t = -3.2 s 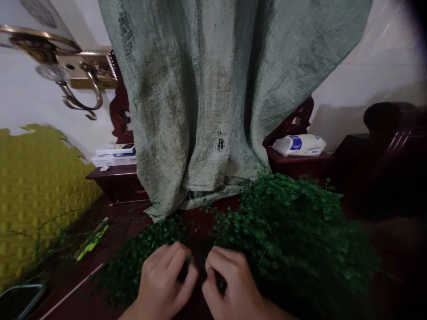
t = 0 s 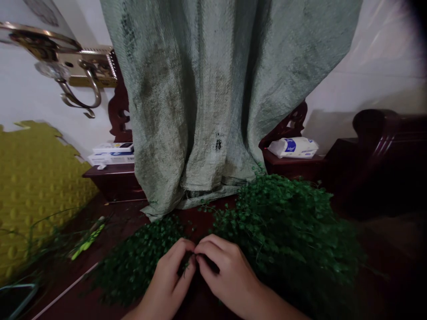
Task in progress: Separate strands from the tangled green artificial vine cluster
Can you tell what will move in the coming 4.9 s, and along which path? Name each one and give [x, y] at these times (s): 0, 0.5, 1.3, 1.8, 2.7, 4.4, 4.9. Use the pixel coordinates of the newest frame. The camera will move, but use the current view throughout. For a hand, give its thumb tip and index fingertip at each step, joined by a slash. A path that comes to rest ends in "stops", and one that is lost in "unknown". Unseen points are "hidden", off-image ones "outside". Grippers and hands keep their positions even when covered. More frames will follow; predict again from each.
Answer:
green artificial vine strand: [191, 258] [194, 264] [196, 258] [198, 264] [198, 258] hidden hidden
left hand: [194, 257]/[199, 259] [195, 263]/[199, 264] [198, 262]/[200, 263] [195, 263]/[203, 260] [199, 269]/[200, 285] unknown
right hand: [202, 257]/[191, 261] [205, 259]/[195, 264] [208, 261]/[201, 277] [206, 258]/[198, 272] [207, 272]/[203, 288] [219, 253]/[214, 276] [239, 245]/[232, 235]

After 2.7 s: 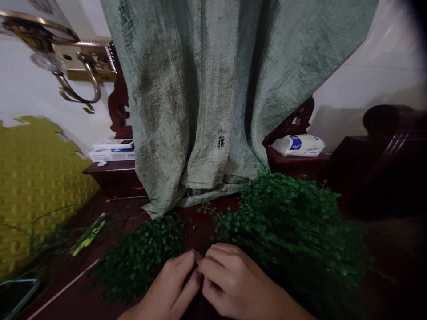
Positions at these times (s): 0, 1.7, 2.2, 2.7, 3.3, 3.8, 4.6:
green artificial vine strand: [198, 258] hidden hidden hidden [193, 267] [210, 244] [235, 249]
right hand: [207, 273]/[203, 288] [221, 254]/[215, 277] [241, 247]/[235, 236] [223, 240]/[214, 241] [208, 254]/[206, 252] [222, 244]/[210, 242] [232, 254]/[226, 250]

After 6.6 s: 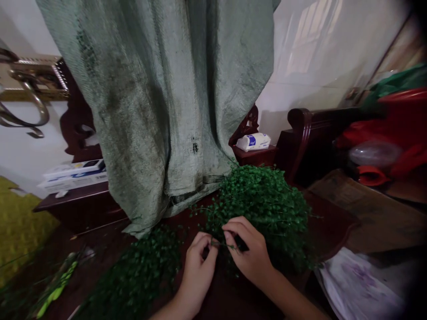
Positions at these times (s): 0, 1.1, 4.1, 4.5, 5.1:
green artificial vine strand: [219, 244] [223, 249] [231, 256] stops
left hand: [218, 241]/[219, 252] [223, 250]/[223, 253] [229, 261]/[232, 261] unknown
right hand: [229, 232]/[222, 232] [232, 262]/[225, 255] [323, 262]/[340, 251] [247, 268]/[238, 252] [246, 273]/[241, 271]

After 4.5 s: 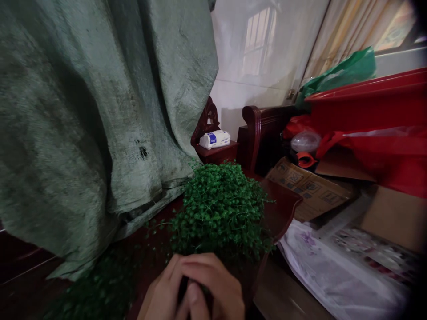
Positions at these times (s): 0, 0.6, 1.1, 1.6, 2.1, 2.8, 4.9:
right hand: [196, 285]/[184, 272] [207, 282]/[203, 280] [212, 288]/[205, 296] [210, 285]/[200, 282] [212, 285]/[204, 283] [209, 291]/[201, 294] [200, 271]/[186, 268]

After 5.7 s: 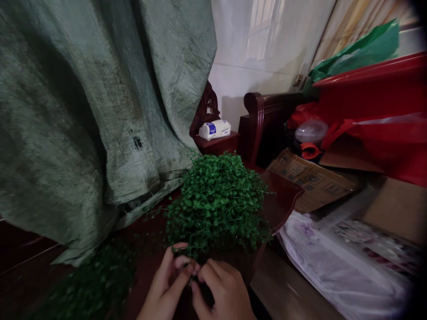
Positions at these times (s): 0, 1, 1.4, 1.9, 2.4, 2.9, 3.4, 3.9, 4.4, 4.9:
left hand: [195, 262]/[188, 249] [196, 271]/[189, 251] [196, 272]/[189, 252] [196, 272]/[188, 252] [198, 274]/[190, 252] [198, 276]/[190, 252] [203, 289]/[198, 255] [200, 288]/[191, 262] [189, 265]/[190, 253] [191, 266]/[186, 249]
right hand: [201, 284]/[198, 286] [207, 285]/[200, 287] [209, 277]/[203, 283] [207, 276]/[199, 278] [207, 277]/[199, 280] [206, 285]/[198, 287] [206, 304]/[204, 301] [211, 286]/[213, 295] unknown

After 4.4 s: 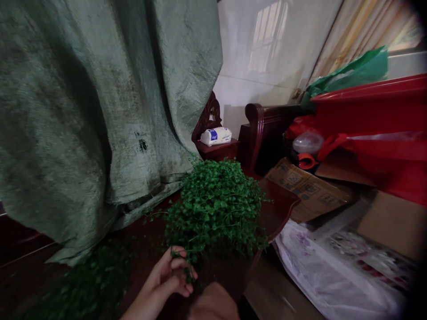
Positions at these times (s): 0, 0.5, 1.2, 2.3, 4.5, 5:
left hand: [186, 268]/[187, 256] [188, 269]/[183, 252] [190, 276]/[182, 251] [193, 276]/[189, 254] unknown

